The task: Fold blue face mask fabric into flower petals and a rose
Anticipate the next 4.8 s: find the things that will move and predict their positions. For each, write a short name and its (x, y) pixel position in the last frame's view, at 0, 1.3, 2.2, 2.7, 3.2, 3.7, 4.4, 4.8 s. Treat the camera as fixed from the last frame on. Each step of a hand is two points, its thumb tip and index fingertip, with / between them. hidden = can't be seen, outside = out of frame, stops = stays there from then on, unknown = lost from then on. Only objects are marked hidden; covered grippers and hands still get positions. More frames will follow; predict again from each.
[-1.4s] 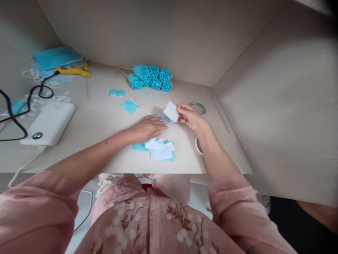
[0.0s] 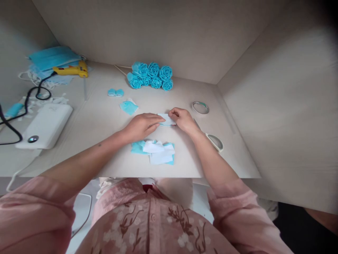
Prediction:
white mask fabric square: (166, 119) (159, 119) (160, 124) stops
blue and white mask fabric square: (128, 107) (128, 107) (134, 107) (149, 108) (151, 105) (146, 104) (147, 112) (145, 114)
left hand: (158, 125)/(166, 122) (155, 118)/(155, 101) (134, 109)/(131, 109) (143, 104)/(141, 105) (147, 99)/(150, 111) (150, 108)/(146, 114) (151, 108)/(152, 103) (146, 103)/(143, 106)
right hand: (169, 115)/(169, 118) (163, 116)/(166, 118) (168, 113)/(164, 113) (173, 103)/(169, 99) (153, 103)/(157, 109) (162, 110)/(158, 95) (156, 111)/(155, 115) (165, 104)/(163, 104)

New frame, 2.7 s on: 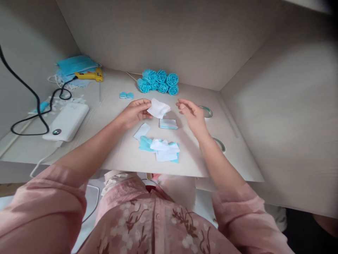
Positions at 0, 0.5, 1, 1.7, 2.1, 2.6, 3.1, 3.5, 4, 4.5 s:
blue and white mask fabric square: (158, 109) (161, 106) (156, 105) (157, 112) (155, 114) (156, 116) (156, 118) (159, 118) stops
left hand: (153, 105)/(151, 106) (157, 101)/(158, 112) (159, 109)/(154, 115) (160, 109)/(160, 105) (155, 105)/(152, 107) (159, 108)/(156, 111) (160, 112)/(156, 116) (160, 112)/(154, 116) (159, 107)/(155, 111) (161, 110)/(158, 112)
right hand: (179, 105)/(176, 102) (162, 105)/(165, 110) (169, 111)/(166, 98) (163, 112)/(162, 116) (173, 106)/(171, 106) (162, 113)/(163, 114) (163, 115)/(163, 118) (163, 114)/(165, 117) (170, 104)/(169, 105) (164, 108)/(165, 112)

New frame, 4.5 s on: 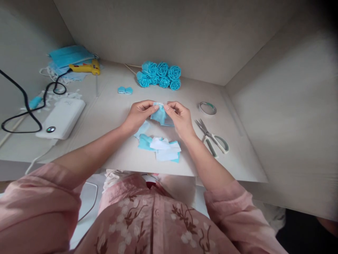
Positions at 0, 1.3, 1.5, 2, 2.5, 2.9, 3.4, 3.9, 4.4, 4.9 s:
right hand: (165, 105)/(165, 109) (165, 106)/(169, 112) (166, 104)/(170, 113) (163, 109)/(161, 113) (162, 110)/(160, 113) (163, 108)/(166, 116) (164, 107)/(172, 116) (163, 107)/(165, 114) (166, 104)/(166, 110) (172, 100)/(168, 109)

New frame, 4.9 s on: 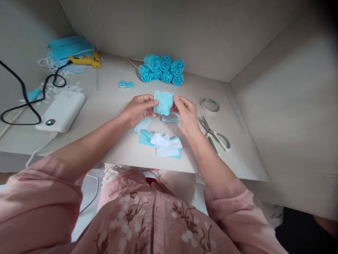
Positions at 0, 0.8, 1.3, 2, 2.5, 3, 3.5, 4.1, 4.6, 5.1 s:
blue and white mask fabric square: (164, 103) (164, 98) (159, 101) (164, 104) (175, 99) (174, 111) (182, 107) (173, 118) stops
left hand: (163, 101)/(157, 104) (155, 96)/(155, 96) (157, 91)/(162, 97) (160, 104)/(161, 94) (159, 102)/(158, 87) (160, 104)/(159, 89) (167, 132)/(175, 130) (169, 143)/(172, 140) (166, 123)/(164, 126) (167, 134)/(171, 126)
right hand: (175, 94)/(170, 104) (168, 101)/(169, 98) (162, 107)/(159, 104) (169, 99)/(170, 92) (181, 93)/(181, 86) (177, 108)/(176, 102) (185, 105)/(184, 98) (178, 113)/(178, 106) (176, 115)/(176, 108) (183, 112)/(181, 104)

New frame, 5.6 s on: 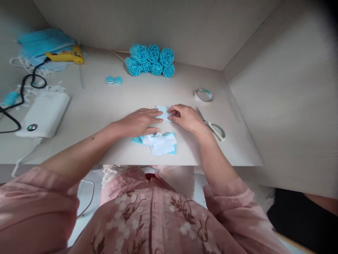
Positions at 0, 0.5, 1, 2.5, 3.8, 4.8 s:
blue and white mask fabric square: (163, 113) (161, 105) (158, 107) stops
light blue mask fabric piece: (134, 123) (134, 123) (134, 123) (155, 100) stops
left hand: (158, 131)/(163, 122) (158, 121)/(163, 113) (143, 88)/(145, 94) (156, 100)/(148, 106) (146, 91)/(144, 85) (153, 107)/(153, 87)
right hand: (170, 118)/(168, 114) (169, 111)/(162, 107) (155, 123)/(152, 126) (158, 98)/(159, 106) (162, 96)/(160, 100) (162, 95)/(161, 99)

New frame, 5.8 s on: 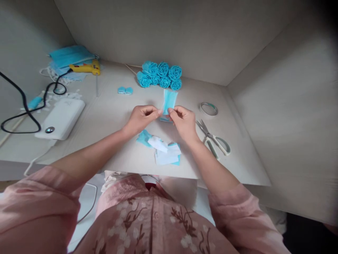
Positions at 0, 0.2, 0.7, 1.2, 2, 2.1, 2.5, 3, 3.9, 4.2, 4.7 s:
light blue mask fabric piece: (170, 102) (165, 103) (160, 104) (162, 105) (161, 113) (161, 114) (160, 113) (157, 118) (154, 119) (157, 118) (163, 114)
left hand: (163, 111)/(157, 118) (156, 101)/(152, 113) (160, 114)/(154, 118) (158, 111)/(152, 115) (164, 114)/(161, 104) (164, 114)/(161, 102) (160, 110)/(158, 98) (161, 108)/(158, 96) (159, 109)/(154, 92) (159, 107)/(158, 98) (164, 114)/(157, 115)
right hand: (167, 108)/(170, 117) (166, 111)/(167, 119) (165, 110)/(166, 117) (169, 107)/(169, 117) (167, 109)/(167, 116) (166, 109)/(168, 116) (166, 109)/(168, 112) (164, 112)/(164, 116) (164, 114)/(164, 101) (162, 118)/(162, 119) (166, 112)/(167, 114)

